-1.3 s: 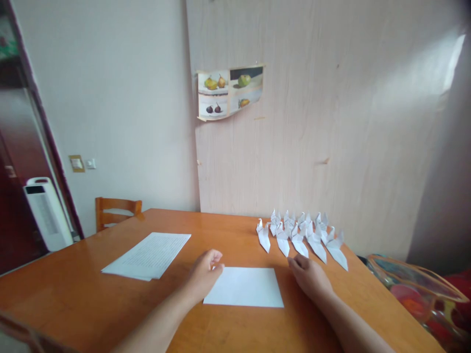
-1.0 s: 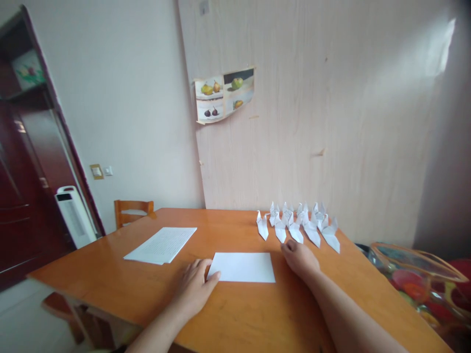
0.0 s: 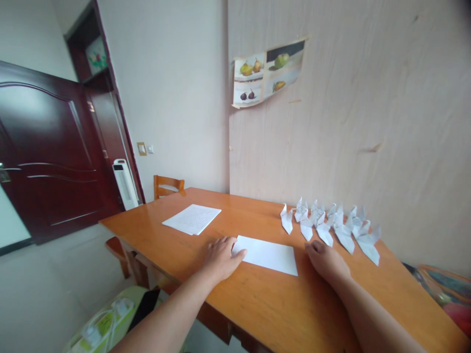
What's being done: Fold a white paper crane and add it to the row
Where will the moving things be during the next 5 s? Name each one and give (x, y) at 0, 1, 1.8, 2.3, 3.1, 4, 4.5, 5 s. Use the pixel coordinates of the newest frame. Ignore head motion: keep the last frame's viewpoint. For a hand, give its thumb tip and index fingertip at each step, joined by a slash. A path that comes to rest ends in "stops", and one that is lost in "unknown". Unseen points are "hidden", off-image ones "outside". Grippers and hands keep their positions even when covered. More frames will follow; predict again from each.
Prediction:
white folding paper sheet: (266, 255) (266, 255) (266, 255) (261, 251) (261, 248) (259, 248) (255, 251) (261, 260)
left hand: (244, 251)/(238, 246) (240, 250)/(238, 249) (232, 251)/(238, 244) (242, 260)/(243, 253) (245, 261)/(249, 253) (243, 251)/(248, 256) (238, 252)/(245, 250) (243, 261)/(250, 262)
right hand: (307, 244)/(310, 257) (308, 243)/(313, 255) (303, 249)/(305, 255) (278, 264)/(275, 259) (278, 260)/(280, 268) (277, 255)/(276, 259) (274, 267)/(274, 272) (274, 251)/(276, 262)

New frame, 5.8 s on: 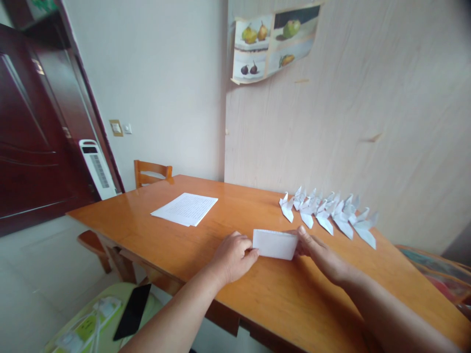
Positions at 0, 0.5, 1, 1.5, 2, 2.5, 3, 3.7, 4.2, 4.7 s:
left hand: (258, 251)/(249, 260) (255, 254)/(255, 228) (257, 255)/(268, 253) (260, 255)/(268, 253) (261, 255)/(266, 251) stops
right hand: (299, 230)/(283, 247) (278, 241)/(286, 222) (281, 246)/(277, 243) (277, 253)/(278, 254) (277, 255)/(277, 256) (277, 255)/(275, 249) (277, 257)/(275, 248) (276, 265)/(274, 249) (279, 271)/(276, 246) (279, 283)/(278, 245)

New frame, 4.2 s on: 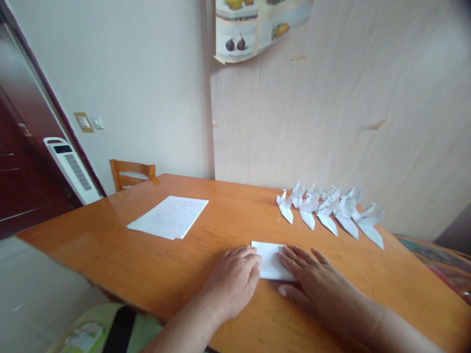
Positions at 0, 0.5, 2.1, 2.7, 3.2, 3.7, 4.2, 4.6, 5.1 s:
right hand: (283, 290)/(277, 257) (285, 308)/(280, 254) (276, 350)/(270, 275) outside/(268, 276) outside/(285, 283) outside/(297, 285) (282, 272)/(280, 271) (276, 283)/(276, 281) (262, 279)/(271, 283)

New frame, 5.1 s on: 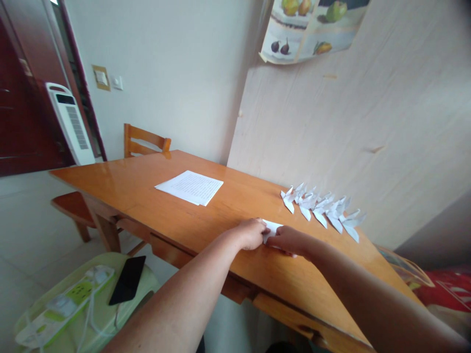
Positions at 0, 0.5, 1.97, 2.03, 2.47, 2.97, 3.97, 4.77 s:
white folding paper sheet: (271, 230) (270, 228) (277, 235) (277, 236) (278, 235) (281, 248) (300, 289) (299, 344)
right hand: (268, 244)/(276, 247) (263, 243)/(268, 245) (295, 253)/(300, 251) (297, 254)/(301, 252) (304, 253)/(303, 253) (289, 270)/(289, 250) (328, 302)/(311, 294) (351, 339)/(318, 307)

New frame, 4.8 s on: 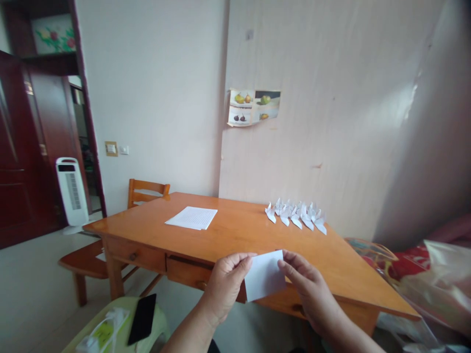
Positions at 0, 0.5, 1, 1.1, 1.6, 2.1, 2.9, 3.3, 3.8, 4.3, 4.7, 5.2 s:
white folding paper sheet: (265, 276) (267, 290) (259, 298) (260, 299) (246, 302) (242, 285) (264, 255) (259, 250) (258, 244) (260, 247) (258, 247) (259, 251)
left hand: (253, 258)/(258, 254) (254, 265)/(258, 275) (254, 272)/(251, 283) (254, 273)/(252, 282) (243, 264)/(240, 273) (235, 254)/(233, 262) (250, 248)/(251, 245) (244, 238)/(246, 236) (245, 233)/(246, 232) (249, 232)/(248, 232) (245, 230)/(243, 231) (249, 230)/(246, 230)
right hand: (283, 261)/(276, 260) (277, 261)/(276, 276) (268, 267)/(266, 278) (265, 269)/(265, 281) (263, 282)/(263, 291) (269, 269)/(266, 268) (278, 246)/(275, 249) (284, 246)/(282, 248) (274, 240)/(275, 245) (265, 234)/(265, 239) (266, 237)/(263, 240) (263, 239)/(262, 245)

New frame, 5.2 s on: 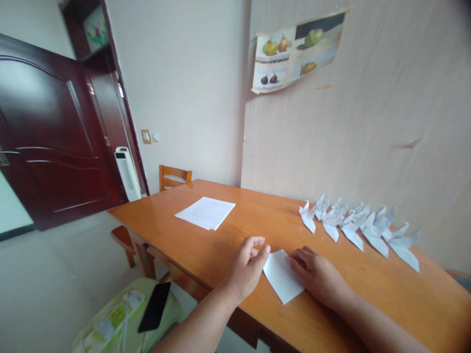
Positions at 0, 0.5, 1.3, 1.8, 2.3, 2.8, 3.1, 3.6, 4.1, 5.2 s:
white folding paper sheet: (283, 276) (283, 275) (287, 278) (292, 268) (297, 263) (293, 263) (296, 258) (294, 261) (292, 260) (280, 257)
left hand: (268, 248)/(265, 242) (273, 254)/(271, 243) (277, 259)/(275, 245) (293, 287)/(295, 279) (293, 284)/(285, 273) (283, 275)/(278, 268) (294, 266)/(288, 261) (294, 268)/(296, 267) (299, 272)/(295, 254) (286, 266)/(283, 239)
right hand: (291, 260)/(289, 265) (275, 280)/(276, 255) (284, 266)/(278, 251) (309, 249)/(303, 237) (323, 250)/(315, 238) (324, 253)/(313, 242) (319, 252)/(308, 239) (317, 251)/(310, 237) (314, 246)/(312, 250) (300, 271)/(296, 279)

